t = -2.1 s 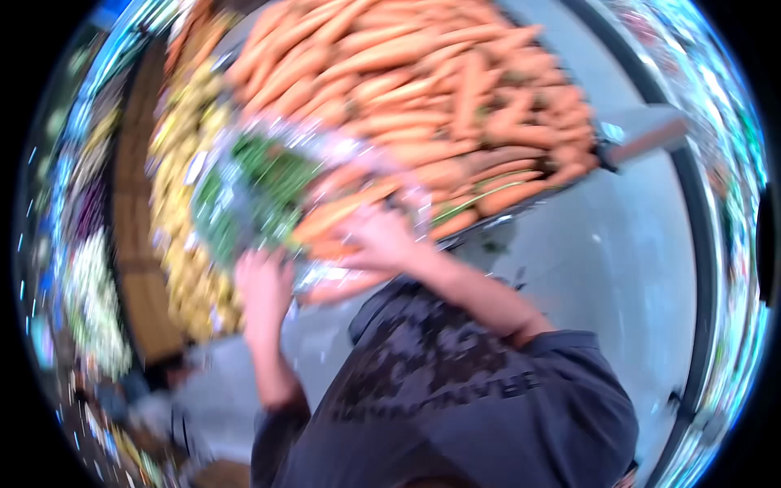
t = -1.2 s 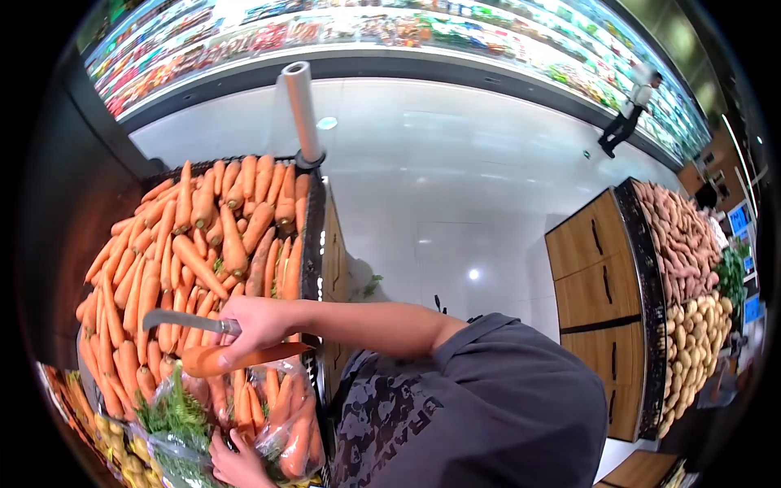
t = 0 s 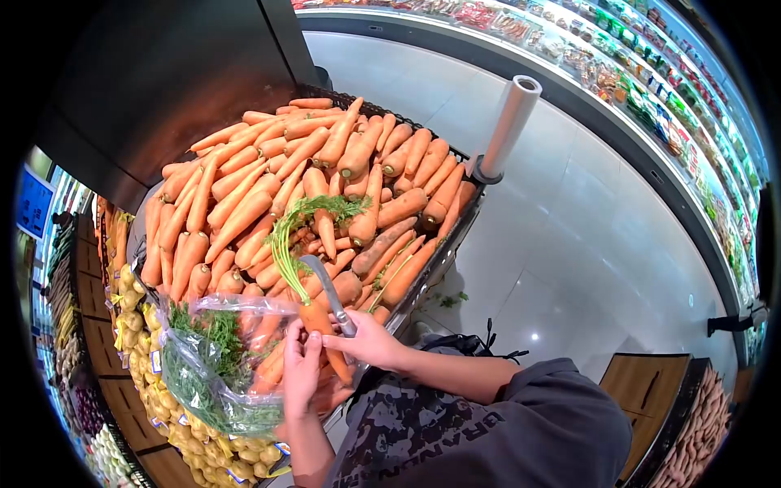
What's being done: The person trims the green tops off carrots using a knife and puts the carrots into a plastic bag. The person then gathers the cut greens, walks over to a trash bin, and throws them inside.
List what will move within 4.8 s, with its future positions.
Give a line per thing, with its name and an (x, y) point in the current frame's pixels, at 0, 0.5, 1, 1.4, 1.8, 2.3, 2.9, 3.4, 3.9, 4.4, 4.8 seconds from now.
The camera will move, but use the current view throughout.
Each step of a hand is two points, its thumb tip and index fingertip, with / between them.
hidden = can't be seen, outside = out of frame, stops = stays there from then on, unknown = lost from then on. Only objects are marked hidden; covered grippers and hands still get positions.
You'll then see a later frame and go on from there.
curved knife: (330, 293) (379, 252) (356, 289) (357, 288) (373, 279) (367, 260) (342, 264) (351, 250) (343, 238) (341, 218) (363, 260)
carrot: (322, 332) (340, 301) (350, 315) (351, 314) (352, 308) (357, 317) (358, 329) (361, 320) (318, 333) (289, 299) (282, 289)
left hand: (314, 332)/(316, 320) (341, 297)/(342, 286) (356, 314)/(351, 300) (363, 313)/(345, 305) (367, 311)/(344, 304) (378, 320)/(343, 301) (378, 335)/(347, 316) (373, 321)/(355, 316) (311, 318)/(319, 317) (290, 284)/(288, 282) (281, 272)/(281, 272)
right hand: (321, 340)/(319, 326) (382, 286)/(383, 280) (383, 292)/(400, 280) (384, 289)/(395, 278) (387, 284)/(388, 272) (376, 278)/(383, 271) (356, 302)/(365, 303) (356, 293)/(367, 295) (355, 266)/(367, 266) (342, 244)/(341, 237) (377, 280)/(379, 274)

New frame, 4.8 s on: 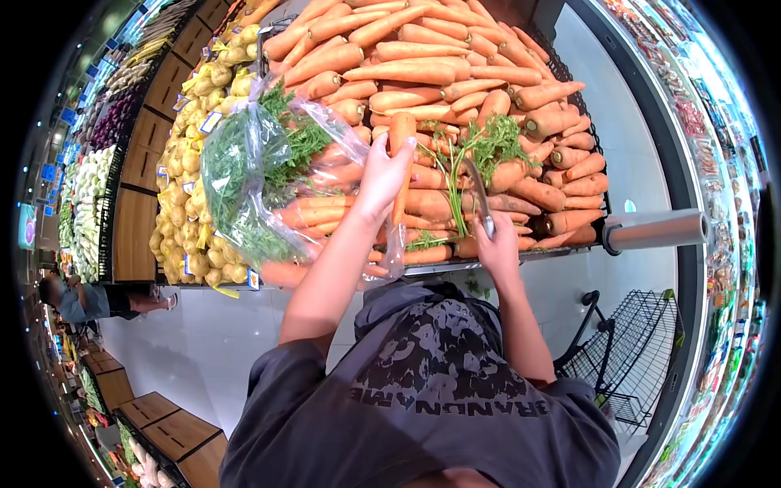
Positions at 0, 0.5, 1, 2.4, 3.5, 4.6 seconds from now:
curved knife: (480, 195) (509, 188) (512, 182) (492, 159) (535, 142) (375, 207)
carrot: (400, 152) (426, 33) (420, 51) (420, 51) (420, 51) hidden
carrot: hidden hidden hidden (434, 233) (430, 204) (336, 223)
left hand: (413, 138)/(410, 137) (426, 48)/(431, 22) (386, 52)/(393, 28) (423, 236)/(437, 214) (424, 244)/(434, 187) (343, 240)/(335, 203)
right hand: (475, 221)/(479, 218) (495, 211)/(496, 200) (495, 203)/(496, 195) (457, 192)/(453, 177) (462, 177)/(484, 157) (389, 234)/(402, 234)

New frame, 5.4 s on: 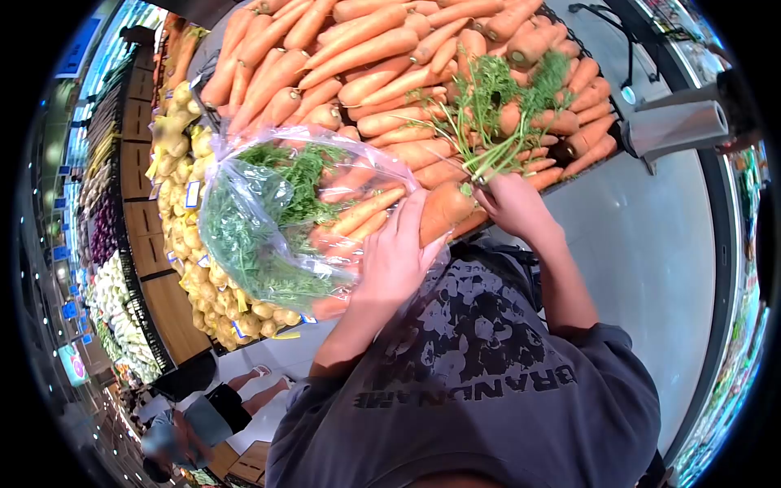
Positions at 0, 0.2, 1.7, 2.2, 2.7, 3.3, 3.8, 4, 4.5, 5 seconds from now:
curved knife: (478, 183) (453, 177) hidden (480, 105) (405, 54) (461, 36) (411, 127) (378, 193) (370, 199) (400, 191)
carrot: (442, 212) (434, 206) (460, 207) (430, 184) (291, 37) outside hidden hidden hidden hidden
carrot: hidden hidden hidden hidden hidden hidden hidden hidden (337, 233) (341, 195)
clear plastic bag of leafy carrots: (307, 220) (307, 220) (307, 220) (307, 220) (307, 220) (307, 220) (307, 220) (304, 229) (309, 235) (306, 227)
left hand: (440, 239)/(420, 190) (433, 232)/(409, 184) (458, 243)/(443, 186) (432, 212)/(405, 161) (311, 50)/(275, 25) outside (291, 172)/(289, 168) (338, 246)/(335, 231) (341, 288)/(339, 275) (360, 233)/(359, 207)
right hand: (473, 188)/(487, 185) (472, 199)/(486, 196) (482, 150)/(491, 146) (463, 162)/(449, 145) (421, 108)/(410, 65) (459, 80)/(458, 57) (424, 166)/(414, 149) (398, 225)/(388, 209) (388, 221)/(386, 205) (415, 219)/(410, 205)

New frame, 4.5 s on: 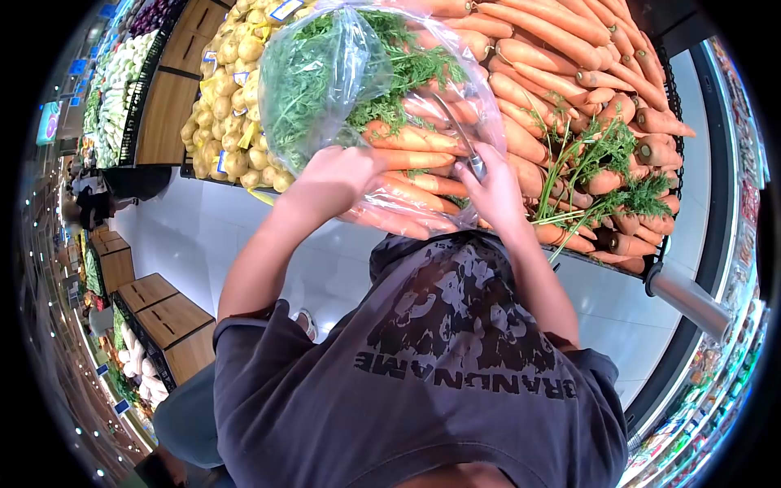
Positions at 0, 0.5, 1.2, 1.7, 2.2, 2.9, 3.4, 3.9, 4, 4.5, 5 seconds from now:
curved knife: (461, 137) (496, 152) (531, 185) (632, 175) (698, 323) (631, 193) (605, 136) (567, 172) (567, 177) (556, 170) (598, 188)
carrot: (409, 138) (438, 112) (379, 34) (634, 82) (581, 134) (538, 171) (546, 177) (532, 195) (531, 196) (524, 189) (552, 205)
clear plastic bag of leafy carrots: (378, 120) (385, 110) (372, 104) stops
left hand: (370, 187)/(377, 175) (422, 156)/(439, 135) (391, 64)/(406, 20) unknown
right hand: (460, 166)/(468, 153) (489, 184)/(493, 169) (510, 208)/(514, 192) (572, 181)/(593, 154) (672, 275)/(680, 246) (588, 176)/(598, 165) (568, 186)/(584, 165) (582, 216)/(592, 212) (581, 222)/(591, 218) (580, 211)/(593, 217) (592, 191)/(596, 198)

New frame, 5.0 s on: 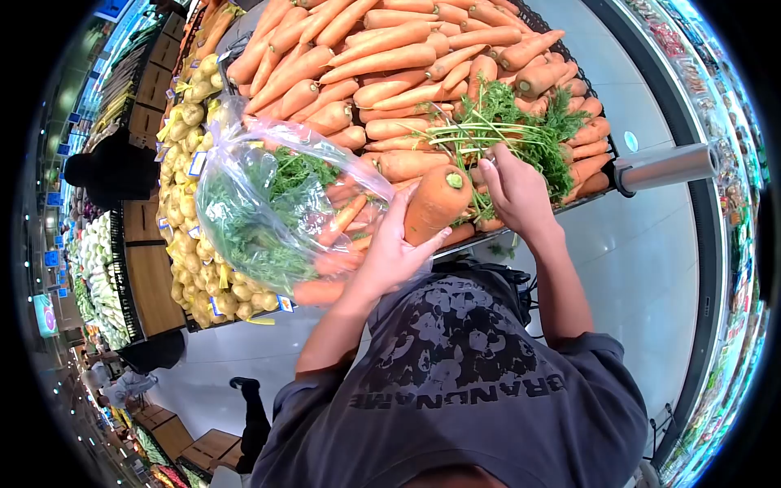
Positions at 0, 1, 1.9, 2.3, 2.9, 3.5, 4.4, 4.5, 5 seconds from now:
curved knife: (486, 155) outside outside (477, 99) (462, 151) (439, 137) outside outside outside
carrot: (434, 205) outside (445, 17) (440, 21) hidden hidden hidden hidden hidden
carrot: hidden hidden (336, 220) (347, 209) (267, 192) (236, 141) (354, 20) outside outside
clear plastic bag of leafy carrots: (290, 207) (290, 207) (290, 202) (303, 216) (303, 216) (303, 216) (303, 216) (303, 216) (309, 219)
left hand: (450, 234)/(426, 180) (419, 131)/(412, 93) (318, 248)/(309, 226) (345, 232)/(339, 210) (292, 201)/(275, 175) (125, 116)/(114, 80) (246, 30)/outside (336, 134)/(296, 67) (288, 170)/(262, 132)
right hand: (481, 163)/(492, 164) outside (462, 24)/(460, 12) (471, 140)/(462, 119) (461, 188)/(452, 170) (429, 199)/(414, 181) (402, 13)/(377, 34) outside outside

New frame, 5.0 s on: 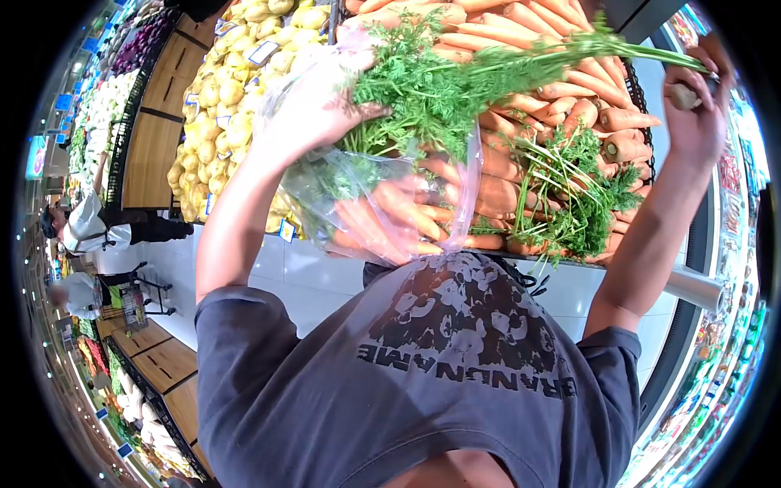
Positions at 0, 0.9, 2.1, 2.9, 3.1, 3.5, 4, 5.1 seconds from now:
curved knife: (686, 95) (594, 115) (530, 177) (594, 220) (607, 231) (629, 250) hidden (617, 210)
carrot: hidden (523, 108) (507, 185) (536, 239) (538, 212) (517, 184) (494, 162) (490, 55)
clear plastic bag of leafy carrots: (372, 165) (352, 146) stops
left hand: (384, 107)/(377, 55) (489, 155)/(493, 63) (512, 200)/(505, 151) (521, 261)/(547, 214) (531, 234)/(541, 185) (517, 212)/(514, 158) (501, 190)/(486, 136) (505, 70)/(489, 42)

